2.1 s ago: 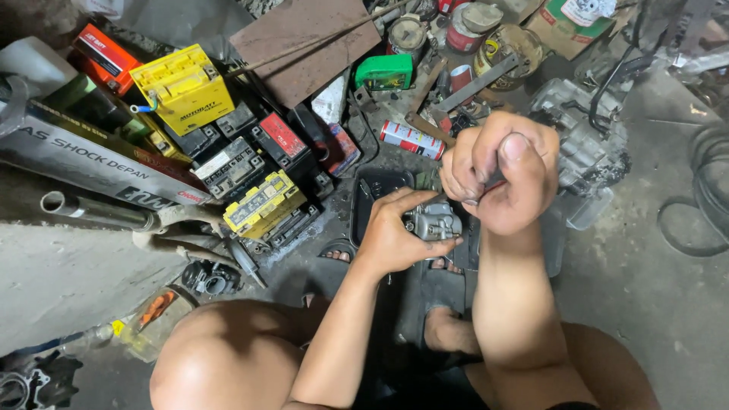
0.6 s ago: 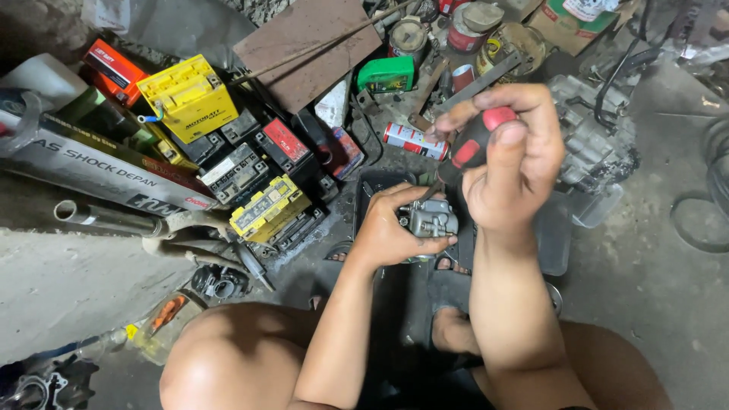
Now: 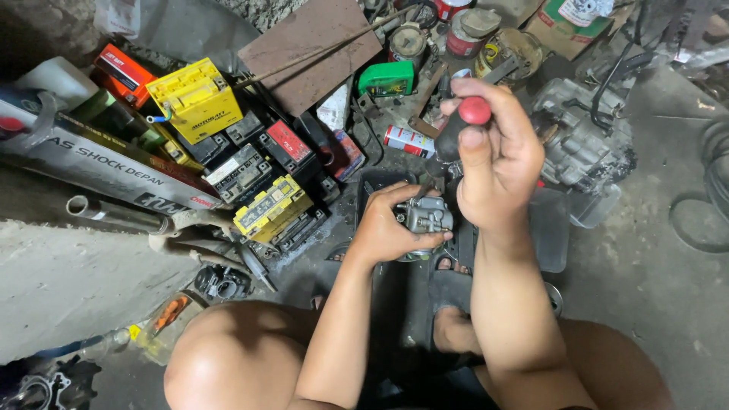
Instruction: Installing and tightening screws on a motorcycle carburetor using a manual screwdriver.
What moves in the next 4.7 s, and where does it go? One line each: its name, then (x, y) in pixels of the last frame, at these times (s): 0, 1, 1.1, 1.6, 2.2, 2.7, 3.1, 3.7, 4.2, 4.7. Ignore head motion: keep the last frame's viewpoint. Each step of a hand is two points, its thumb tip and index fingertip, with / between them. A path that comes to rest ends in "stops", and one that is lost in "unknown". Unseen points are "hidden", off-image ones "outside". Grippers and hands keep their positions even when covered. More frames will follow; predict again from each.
screwdriver with red and black handle: (454, 139) (458, 147) (452, 141) (446, 141) (443, 145) (456, 145) (447, 145) (458, 142) (439, 138) (443, 146)
left hand: (443, 238)/(432, 195) (437, 233)/(419, 192) (435, 234)/(423, 194) (436, 234)/(421, 195) (436, 233)/(420, 192) (436, 233)/(420, 191) (435, 233)/(425, 195) (433, 230)/(416, 189) stops
right hand: (463, 129)/(462, 86) (429, 156)/(459, 110) (442, 154)/(457, 98) (437, 161)/(449, 99) (451, 161)/(449, 103) (464, 163)/(463, 100) (452, 160)/(443, 105) (429, 151)/(447, 104) (427, 156)/(456, 84) (438, 157)/(440, 125)

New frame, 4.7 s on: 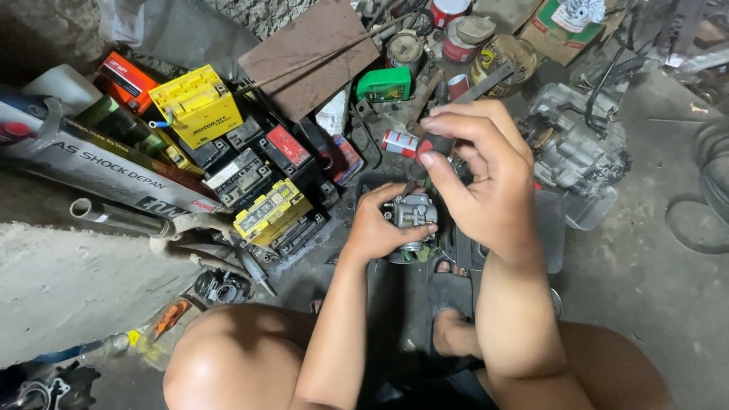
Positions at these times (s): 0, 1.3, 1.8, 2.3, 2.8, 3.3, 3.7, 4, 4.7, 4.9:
screwdriver with red and black handle: (433, 148) (434, 154) (444, 152) (443, 151) (445, 146) (446, 144) (440, 153) (444, 142) (460, 141) (471, 139)
right hand: (429, 159)/(429, 128) (432, 170)/(428, 119) (448, 162)/(444, 105) (449, 168)/(439, 113) (438, 160)/(439, 113) (430, 154)/(445, 103) (434, 173)/(439, 121) (448, 164)/(469, 89) (462, 162)/(481, 83) (464, 155)/(500, 85)

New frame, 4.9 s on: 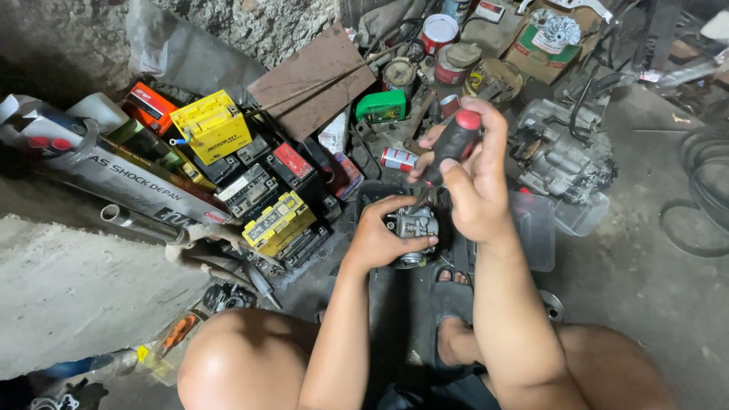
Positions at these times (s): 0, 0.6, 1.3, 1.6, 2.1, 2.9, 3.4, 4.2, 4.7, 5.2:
screwdriver with red and black handle: (449, 149) (445, 147) (399, 194) (401, 192) (404, 191) (402, 192) (409, 170) (407, 169) (491, 191) (458, 192)
silver carburetor body: (412, 228) (414, 228) (406, 226) (407, 227) (411, 229) (407, 227) (368, 213) (363, 211) (397, 219) (400, 221)
silver carburetor float bowl cover: (416, 222) (417, 222) (408, 222) (410, 223) (414, 224) (410, 223) (365, 203) (358, 201) (398, 212) (401, 214)
left hand: (429, 243)/(414, 205) (430, 247)/(422, 205) (425, 239)/(400, 205) (426, 241)/(403, 204) (430, 242)/(405, 203) (430, 238)/(400, 205) (387, 209)/(363, 194) (381, 209)/(358, 187) (421, 236)/(396, 195) (427, 246)/(395, 192)
right hand: (444, 164)/(469, 102) (416, 149)/(426, 118) (405, 211)/(416, 197) (408, 211)/(418, 193) (410, 210)/(418, 199) (403, 210)/(413, 197) (409, 190)/(425, 177) (393, 183)/(404, 174) (567, 178)/(472, 207) (511, 170)/(441, 207)

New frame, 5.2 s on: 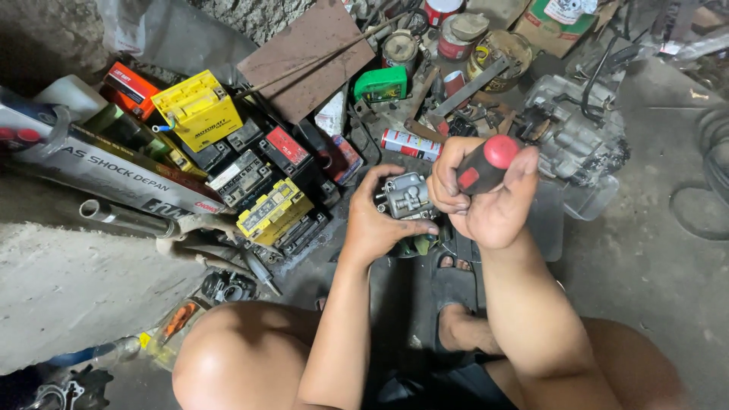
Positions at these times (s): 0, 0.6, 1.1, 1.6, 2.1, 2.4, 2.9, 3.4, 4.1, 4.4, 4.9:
screwdriver with red and black handle: (474, 175) (466, 177) (461, 188) (454, 181) (457, 178) (454, 173) (443, 168) (429, 166) (426, 165) (428, 148) (427, 148)
silver carburetor body: (407, 204) (407, 203) (403, 199) (404, 203) (404, 203) (402, 204) (399, 201) (396, 201) (391, 197) stops
silver carburetor float bowl cover: (408, 196) (408, 195) (404, 191) (405, 194) (405, 195) (404, 196) (400, 192) (396, 193) (391, 189) stops
left hand: (435, 230)/(401, 173) (437, 227)/(403, 174) (430, 225)/(403, 169) (431, 226)/(408, 174) (432, 230)/(410, 175) (431, 229)/(411, 176) (423, 222)/(403, 174) (423, 223)/(403, 175) (413, 219)/(397, 172) stops
right hand: (538, 151)/(453, 191) (534, 150)/(450, 191) (494, 179)/(445, 171) (458, 164)/(434, 174) (465, 158)/(439, 176) (480, 159)/(457, 138) (453, 157)/(424, 135) (427, 153)/(422, 113) (403, 187)/(417, 130) (422, 172)/(441, 94) (419, 176)/(437, 104)

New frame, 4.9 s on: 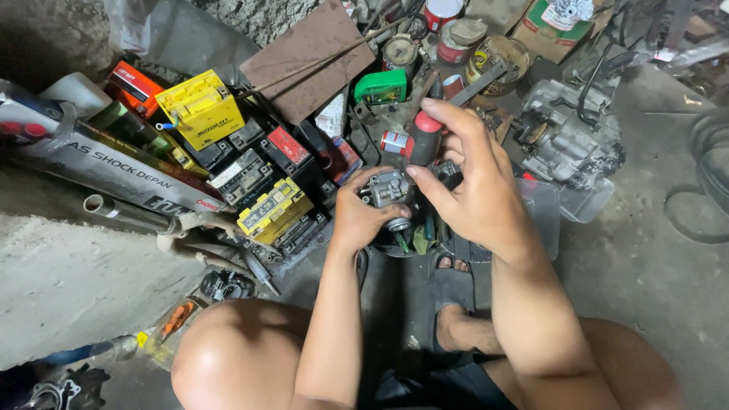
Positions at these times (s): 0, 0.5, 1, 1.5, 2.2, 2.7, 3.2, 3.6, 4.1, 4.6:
screwdriver with red and black handle: (423, 148) (421, 152) (418, 150) (422, 144) (434, 155) (445, 132) (449, 133) (465, 133) (411, 155) (407, 154)
silver carburetor body: (388, 197) (389, 199) (389, 198) (389, 198) (388, 197) (392, 197) (392, 196) (391, 198) (375, 182) (375, 180)
silver carburetor float bowl cover: (388, 188) (389, 190) (389, 190) (389, 190) (388, 189) (392, 189) (392, 188) (392, 191) (371, 171) (373, 171)
left hand: (407, 218)/(393, 174) (406, 220)/(394, 176) (408, 218)/(393, 174) (410, 219)/(395, 177) (409, 215)/(389, 173) (417, 215)/(394, 172) (418, 217)/(397, 174) (416, 218)/(396, 174) (396, 185)/(369, 153) (400, 183)/(365, 152)
right hand: (415, 176)/(432, 106) (416, 179)/(423, 110) (418, 175)/(417, 107) (423, 171)/(433, 96) (428, 183)/(433, 108) (437, 137)/(444, 93) (444, 139)/(450, 93) (447, 146)/(447, 111) (399, 182)/(411, 155) (398, 186)/(409, 153)

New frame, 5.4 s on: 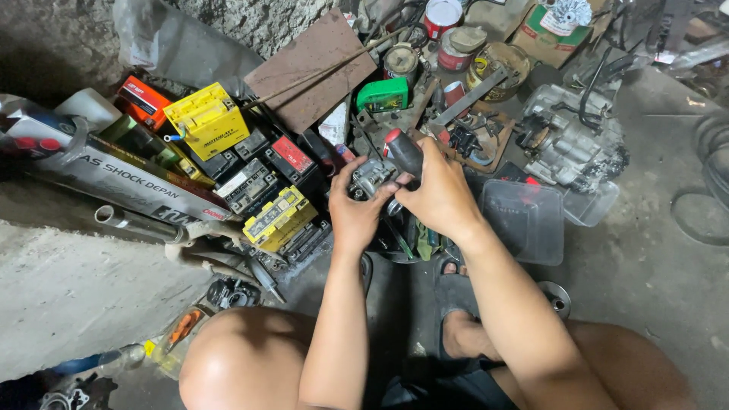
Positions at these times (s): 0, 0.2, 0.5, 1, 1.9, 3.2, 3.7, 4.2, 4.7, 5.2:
screwdriver with red and black handle: (409, 156) (412, 154) (416, 152) (412, 158) (412, 167) (448, 157) (433, 190) (462, 147) (527, 157) (507, 154)
silver carburetor body: (376, 184) (373, 185) (361, 185) (362, 188) (395, 196) (374, 194) (375, 194) (392, 203) (418, 221) (424, 227)
silver carburetor float bowl cover: (374, 175) (371, 176) (357, 177) (359, 180) (399, 188) (436, 180) (430, 210) (441, 214) hidden hidden
left hand: (400, 186)/(364, 158) (398, 186)/(362, 158) (386, 181)/(349, 158) (387, 192)/(351, 162) (419, 213)/(387, 172) (395, 195)/(367, 167) (397, 194)/(369, 166) (414, 211)/(392, 174) (435, 235)/(429, 192) (441, 242)/(437, 201)
right hand: (392, 189)/(410, 157) (393, 180)/(407, 151) (406, 177)/(418, 156) (407, 185)/(416, 170) (393, 216)/(427, 170) (432, 183)/(450, 181) (420, 213)/(445, 208) (445, 165)/(475, 160) (499, 155)/(489, 167) (481, 154)/(473, 166)

